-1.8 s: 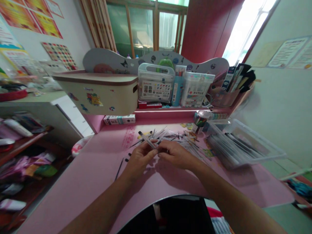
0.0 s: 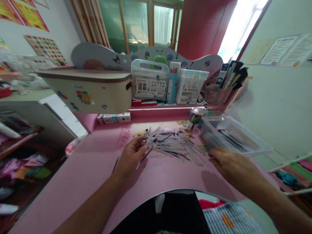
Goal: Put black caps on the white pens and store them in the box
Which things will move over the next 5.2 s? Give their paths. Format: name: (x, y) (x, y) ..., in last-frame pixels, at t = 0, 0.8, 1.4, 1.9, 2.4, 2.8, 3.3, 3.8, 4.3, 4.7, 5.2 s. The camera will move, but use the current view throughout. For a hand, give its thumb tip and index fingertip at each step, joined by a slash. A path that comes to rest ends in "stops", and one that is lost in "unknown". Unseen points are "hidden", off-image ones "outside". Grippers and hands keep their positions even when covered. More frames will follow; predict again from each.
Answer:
white pen barrel: hidden (194, 152) (155, 152) (134, 142) (126, 139) (128, 138) (134, 139) (137, 141) (137, 142) (138, 144) (129, 138)
black pen refill: (146, 155) (146, 155) (146, 155) (146, 155) (146, 155) (146, 163) (150, 151) (149, 153) (148, 151) (153, 149) hidden
left hand: (150, 145)/(149, 139) (150, 145)/(148, 140) (158, 156)/(158, 149) (132, 137)/(135, 139) (125, 136)/(128, 137) (130, 136)/(132, 137) (140, 137)/(139, 139) (140, 137)/(140, 139) (143, 139)/(141, 141) (142, 142)/(140, 143) (127, 136)/(128, 137)
right hand: (213, 157)/(210, 158) (205, 159)/(203, 161) (170, 168)/(161, 161) (174, 143)/(173, 148) (150, 160)/(145, 155) (149, 159)/(150, 160) (157, 156)/(152, 155) (155, 159)/(149, 154) (155, 158)/(154, 152) (159, 145)/(158, 147) (160, 148)/(158, 150)

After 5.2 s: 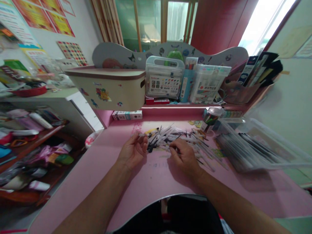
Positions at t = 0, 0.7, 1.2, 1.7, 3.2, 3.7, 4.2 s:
white pen barrel: (140, 135) (129, 133) (127, 133) (145, 139) (145, 140) (146, 141) (149, 139)
left hand: (139, 134)/(140, 135) (129, 130)/(131, 132) (129, 129)/(131, 132) (152, 137)/(153, 137) (157, 140)/(156, 139) (159, 142)/(156, 140) (155, 139)/(153, 138)
right hand: (172, 149)/(169, 150) (148, 160)/(146, 159) (142, 155)/(142, 156) (163, 145)/(161, 142) (164, 147)/(165, 144) (164, 145)/(166, 148) unknown

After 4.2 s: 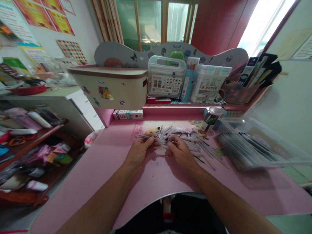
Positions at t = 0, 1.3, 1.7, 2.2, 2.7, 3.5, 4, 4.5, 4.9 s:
white pen barrel: (151, 138) (152, 139) (152, 138) (151, 138) (158, 133) (175, 130) (166, 138) (156, 143) (157, 143)
left hand: (157, 138)/(155, 137) (159, 140)/(156, 138) (158, 140)/(156, 138) (157, 139)/(155, 137) (151, 133)/(150, 132) (143, 146)/(144, 145) (147, 137)/(148, 133) (150, 135)/(146, 135) (150, 135)/(151, 135)

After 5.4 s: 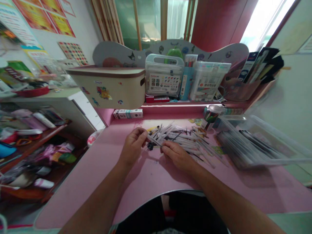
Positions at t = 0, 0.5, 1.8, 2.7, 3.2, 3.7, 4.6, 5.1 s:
white pen barrel: (155, 141) (156, 144) (212, 125) hidden hidden hidden hidden hidden
white pen barrel: hidden hidden hidden hidden hidden hidden (162, 152) (152, 141)
left hand: (148, 133)/(147, 136) (148, 135)/(146, 146) (147, 134)/(153, 143) (151, 137)/(155, 146) (149, 136)/(153, 144) (135, 127)/(140, 132) (148, 136)/(148, 133) (154, 134)/(153, 138)
right hand: (163, 149)/(162, 155) (164, 151)/(162, 156) (209, 131)/(203, 131) unknown

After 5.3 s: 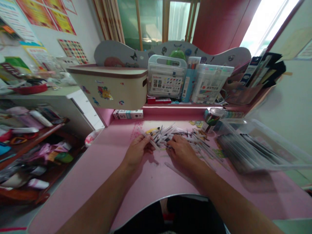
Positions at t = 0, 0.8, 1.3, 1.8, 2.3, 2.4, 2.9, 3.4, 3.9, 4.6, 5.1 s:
white pen barrel: (153, 143) (162, 169) (143, 136) (142, 136) (141, 135) (141, 135) (144, 137) (158, 147) (174, 140) (173, 145) (169, 149)
black pen refill: hidden (181, 125) (177, 131) (169, 134) (168, 133) (167, 133) (162, 137) hidden hidden hidden hidden
black pen cap: hidden (136, 150) (136, 150) (136, 150) (136, 150) (136, 150) (136, 150) (136, 150) (136, 150) (136, 151) (157, 140)
left hand: (153, 136)/(153, 141) (167, 158)/(173, 156) (142, 134)/(143, 134) (141, 134)/(143, 133) (140, 134)/(142, 133) (140, 134)/(143, 133) (143, 136)/(144, 134) (157, 141)/(156, 136) (140, 130)/(139, 128) (135, 150)/(137, 151) (156, 140)/(158, 137)
right hand: (169, 148)/(167, 148) (190, 125)/(188, 124) (192, 126)/(190, 127) (184, 129)/(183, 130) (185, 129)/(183, 130) (184, 129)/(182, 130) (176, 137)/(174, 137) (162, 157)/(158, 143) (175, 136)/(173, 138) (172, 140)/(168, 142) (166, 146)/(166, 150)

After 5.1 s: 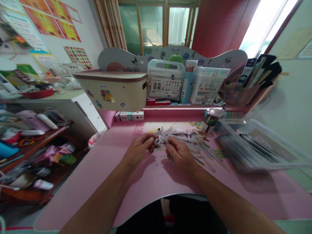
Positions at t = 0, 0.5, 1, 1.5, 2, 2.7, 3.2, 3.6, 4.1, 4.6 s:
white pen barrel: (169, 150) (163, 146) (162, 147) (161, 147) (171, 141) (167, 137) (167, 140) stops
black pen cap: (156, 140) (158, 142) (158, 145) (157, 146) (177, 130) (177, 133) hidden hidden hidden hidden
left hand: (156, 140)/(157, 137) (158, 140)/(155, 139) (158, 143)/(156, 141) (157, 146)/(157, 141) (168, 154)/(167, 149) (159, 147)/(161, 149) (158, 149)/(162, 149) (158, 147)/(161, 147) stops
right hand: (166, 146)/(165, 150) (162, 150)/(157, 150) (162, 152)/(156, 151) (161, 152)/(156, 153) (170, 139)/(169, 138) (177, 134)/(174, 132) (180, 131)/(180, 142) (177, 133)/(179, 142) (175, 134)/(178, 143) (175, 136)/(176, 142)

